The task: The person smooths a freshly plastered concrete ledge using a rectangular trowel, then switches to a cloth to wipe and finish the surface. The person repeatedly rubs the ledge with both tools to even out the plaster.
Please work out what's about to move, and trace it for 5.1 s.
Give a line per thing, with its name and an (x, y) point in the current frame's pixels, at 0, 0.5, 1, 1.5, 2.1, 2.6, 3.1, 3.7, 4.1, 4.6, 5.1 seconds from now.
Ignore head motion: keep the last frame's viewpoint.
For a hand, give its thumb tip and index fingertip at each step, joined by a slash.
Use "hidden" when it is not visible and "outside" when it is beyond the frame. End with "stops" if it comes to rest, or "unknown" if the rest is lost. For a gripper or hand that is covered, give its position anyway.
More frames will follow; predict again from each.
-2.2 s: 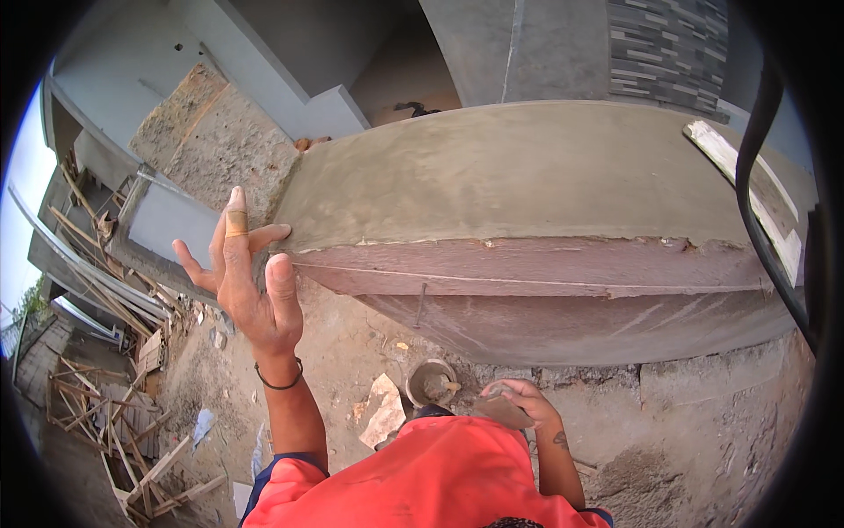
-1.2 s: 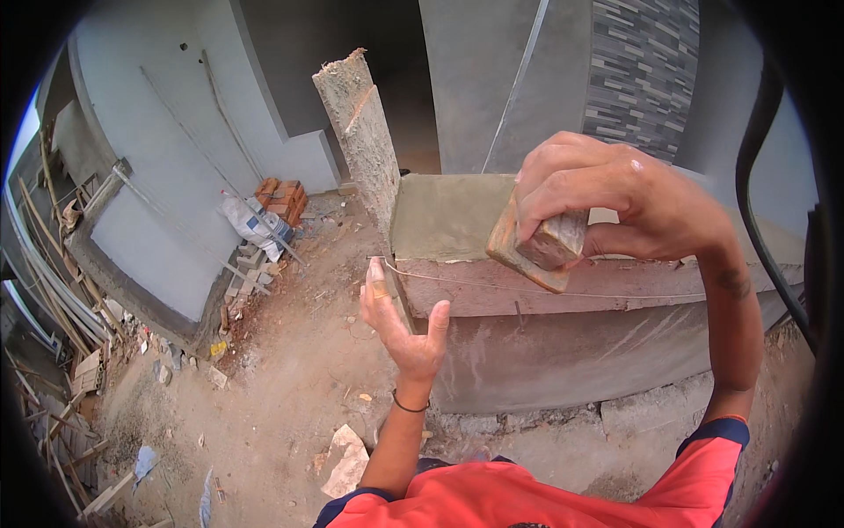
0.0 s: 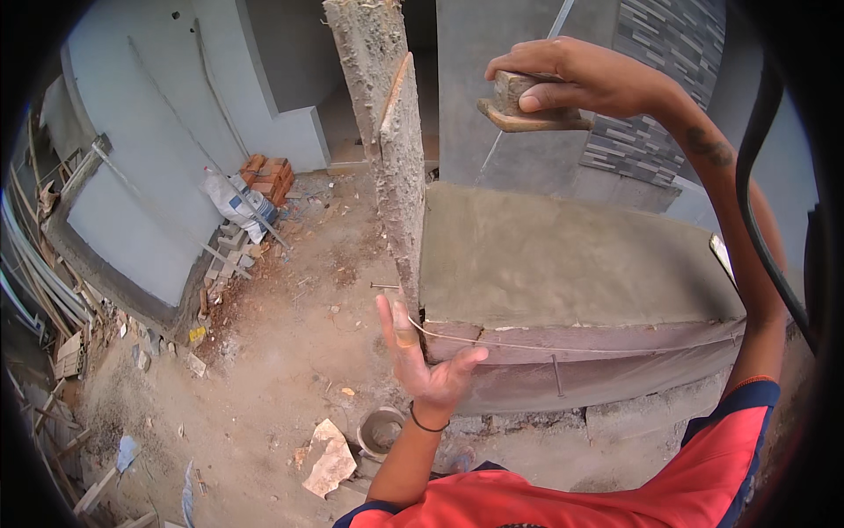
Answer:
small wooden float with block handle: (527, 106) (446, 482) (394, 443) (399, 446) (385, 448) (414, 508) (499, 277) (517, 230) (490, 297) (500, 290) (523, 248)
left hand: (484, 359)/(391, 304) (395, 405)/(390, 400) (380, 482)/(380, 479) (387, 459)/(381, 455) (369, 483)/(365, 481) (315, 442)/(309, 433) (332, 450)/(327, 442) (344, 474)/(336, 466) (341, 462)/(334, 455) (334, 464)/(328, 457) (343, 472)/(337, 465)
right hand: (512, 108)/(486, 72) (438, 469)/(449, 450) (387, 437)/(396, 436) (391, 442)/(399, 440) (384, 440)/(380, 444) outside/(413, 485) (537, 295)/(481, 244) (539, 243)/(497, 184) (513, 315)/(466, 240) (522, 309)/(495, 232) (545, 264)/(518, 205)

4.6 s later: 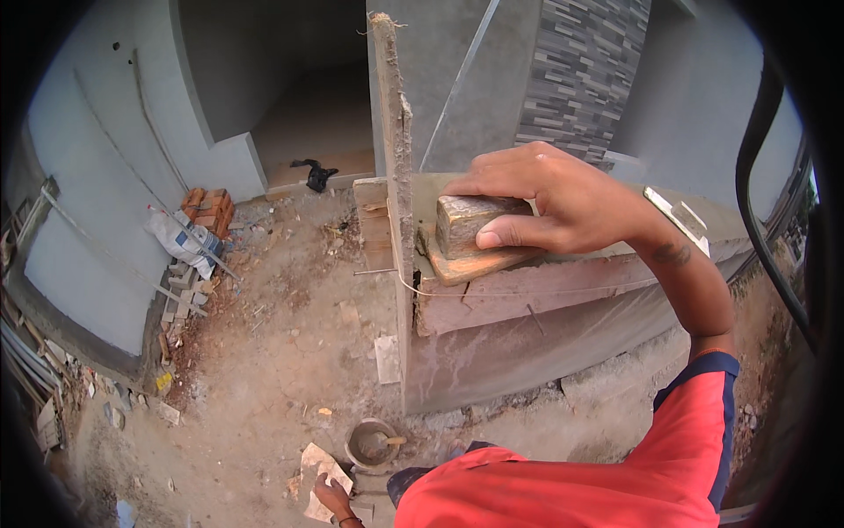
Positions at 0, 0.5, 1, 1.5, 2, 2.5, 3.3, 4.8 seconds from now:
small wooden float with block handle: (477, 238) (487, 207) (496, 260) (498, 253) (560, 398) (519, 444) (551, 196) (495, 186)
left hand: (334, 481)/(325, 476) (344, 487)/(336, 481) (341, 483)/(334, 478) (346, 495)/(338, 491) (348, 491)/(341, 485) (393, 425)/(392, 410) outside (386, 511)/(389, 492)
right hand: (499, 246)/(465, 195) (508, 212)/(476, 176) (530, 265)/(473, 220) (517, 259)/(464, 216) (596, 399)/(535, 370) (522, 457)/(490, 418) (524, 208)/(501, 159) (474, 187)/(502, 163)

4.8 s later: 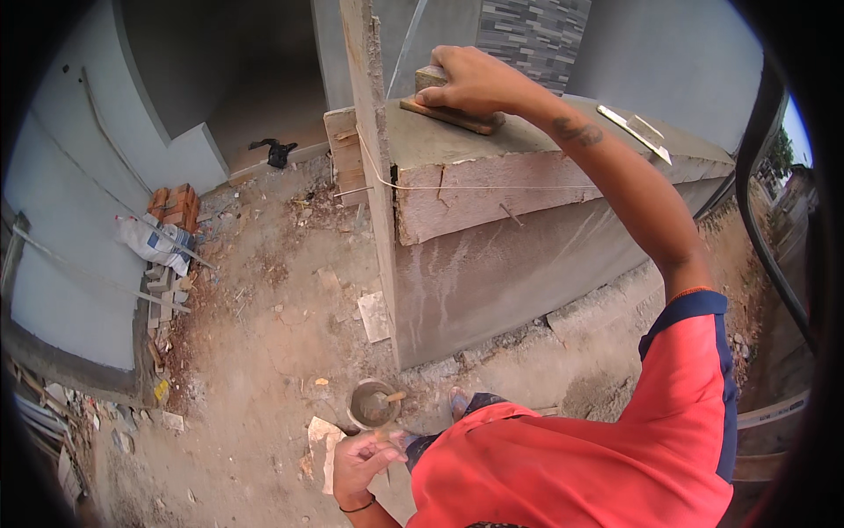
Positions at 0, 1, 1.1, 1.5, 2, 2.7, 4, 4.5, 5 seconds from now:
small wooden float with block handle: (448, 106) (568, 126) (567, 103) (536, 104) (598, 348) (548, 346) (214, 485) (153, 458) (119, 451)
white rectangular trowel: (636, 133) (636, 133) (636, 133) (636, 133) (636, 133) (541, 136) outside outside outside
left hand: (396, 452)/(396, 431) (382, 491)/(385, 470) (361, 483)/(356, 462) (386, 453)/(371, 435) (643, 164)/(649, 159) (552, 94)/(532, 65) outside outside outside
right hand: (429, 106)/(452, 86) (531, 110)/(558, 108) (529, 104)/(556, 100) (510, 99)/(534, 92) (613, 343)/(570, 335) (551, 321)/(525, 321) (208, 480)/(208, 484) (150, 452)/(149, 456) (116, 446)/(118, 450)

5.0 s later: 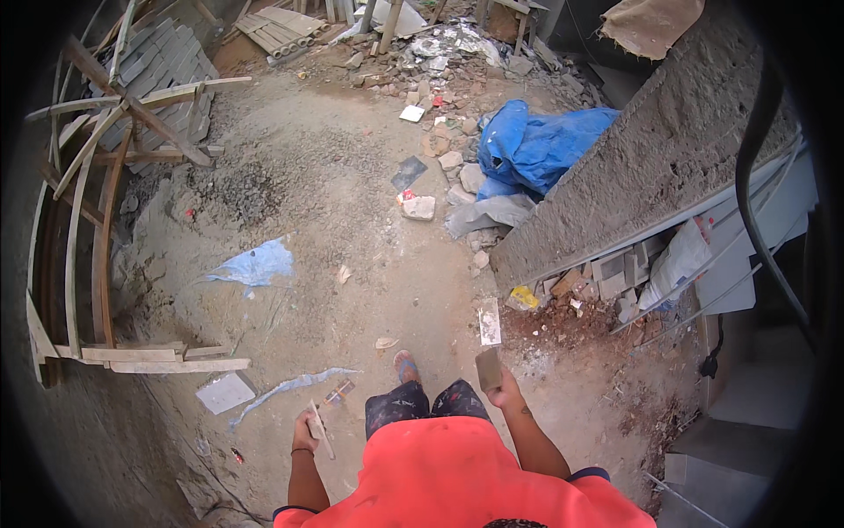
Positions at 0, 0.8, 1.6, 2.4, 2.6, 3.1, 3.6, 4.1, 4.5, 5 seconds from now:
small wooden float with block handle: (489, 370) (508, 154) (488, 114) (564, 76) (579, 70) (604, 60) (638, 71) (665, 105) (669, 109) (664, 129)
white rectangular trowel: (322, 429) (344, 125) (362, 47) (498, 13) (521, 4) (592, 19) (624, 42) (645, 50) (663, 84) (667, 129)
left hand: (312, 414)/(319, 408) (337, 107)/(348, 114) (366, 45)/(361, 45) (501, 16)/(498, 13) (523, 6)/(519, 4) (586, 16)/(585, 16) (618, 38)/(619, 38) (640, 48)/(639, 48) (663, 83)/(660, 82) (668, 129)/(667, 130)
right hand: (497, 361)/(488, 360) (518, 136)/(510, 134) (485, 93)/(495, 107) (527, 66)/(527, 76) (553, 54)/(552, 63) (610, 55)/(606, 58) (645, 72)/(643, 70) (670, 104)/(666, 104) (671, 109)/(668, 111) (664, 129)/(663, 133)

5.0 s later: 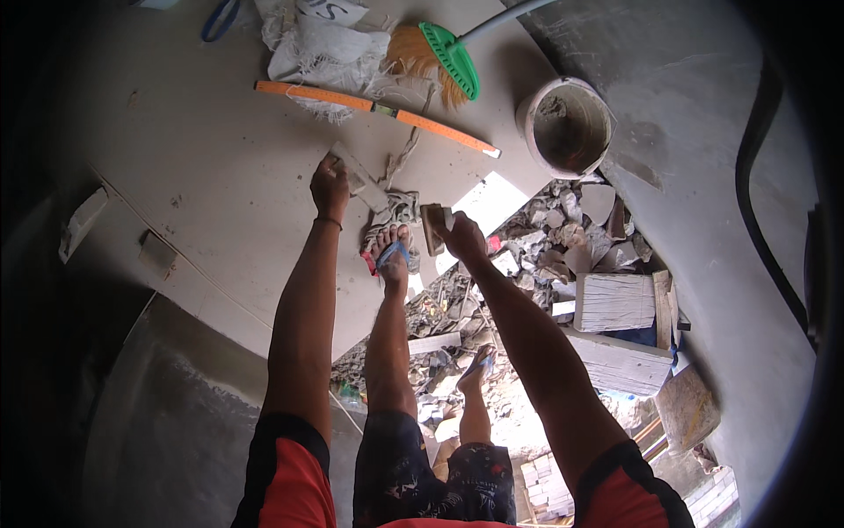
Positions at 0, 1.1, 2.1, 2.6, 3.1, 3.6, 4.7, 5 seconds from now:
small wooden float with block handle: (435, 228) (411, 150) (411, 150) (411, 150) (411, 150) hidden hidden hidden
white rectangular trowel: (356, 176) (371, 130) (371, 130) (371, 130) (371, 130) hidden hidden hidden
small dark tape measure: hidden (340, 182) (392, 287) (231, 99) hidden hidden hidden hidden
left hand: (344, 168)/(333, 161) (356, 207)/(353, 187) (394, 300)/(377, 261) (246, 321)/(237, 314) (300, 402)/(301, 397) (301, 426)/(304, 422) (568, 353)/(565, 337) (562, 372)/(560, 357)
right hand: (435, 228)/(454, 224) (453, 406)/(451, 407) (447, 317)/(454, 279) (208, 114)/(221, 101) outside (251, 137)/(264, 123) (166, 373)/(163, 365) (306, 440)/(305, 428)

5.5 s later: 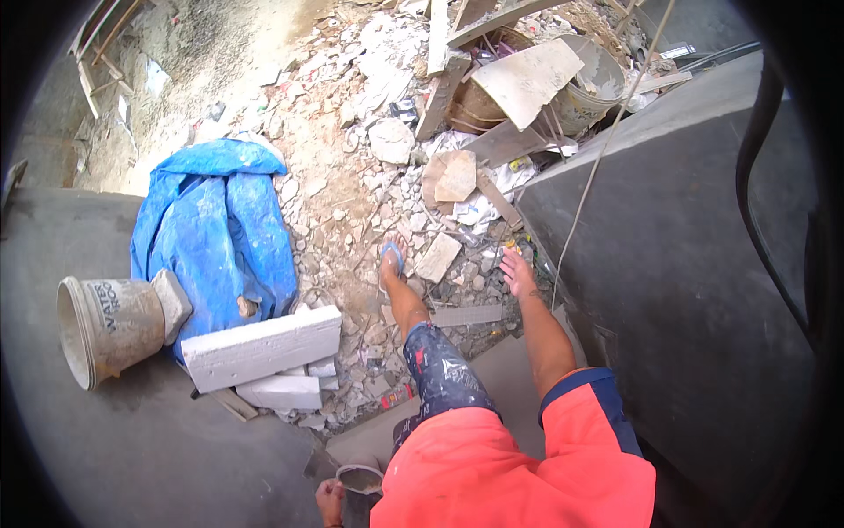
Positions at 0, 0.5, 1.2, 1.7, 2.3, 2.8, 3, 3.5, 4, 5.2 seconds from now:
cloth-like piece of brown paper: (452, 177) (442, 173) (165, 40) (154, 13) (145, 28) (120, 37) (105, 55) (84, 83) (70, 119) (42, 198)
left hand: (343, 483)/(342, 480) (323, 439)/(325, 439) (140, 52)/(155, 48) (145, 25)/(148, 27) (133, 35)/(134, 37) (115, 46)/(119, 49) (105, 59)/(106, 63) (83, 85)/(82, 93) (68, 132)/(66, 135) (41, 207)/(43, 209)
right hand: (511, 252)/(503, 252) (447, 173)/(452, 179) (186, 26)/(192, 25) outside (152, 14)/(154, 17) (119, 33)/(122, 35) (106, 50)/(108, 52) (85, 79)/(85, 81) (71, 109)/(72, 106) (41, 207)/(42, 206)

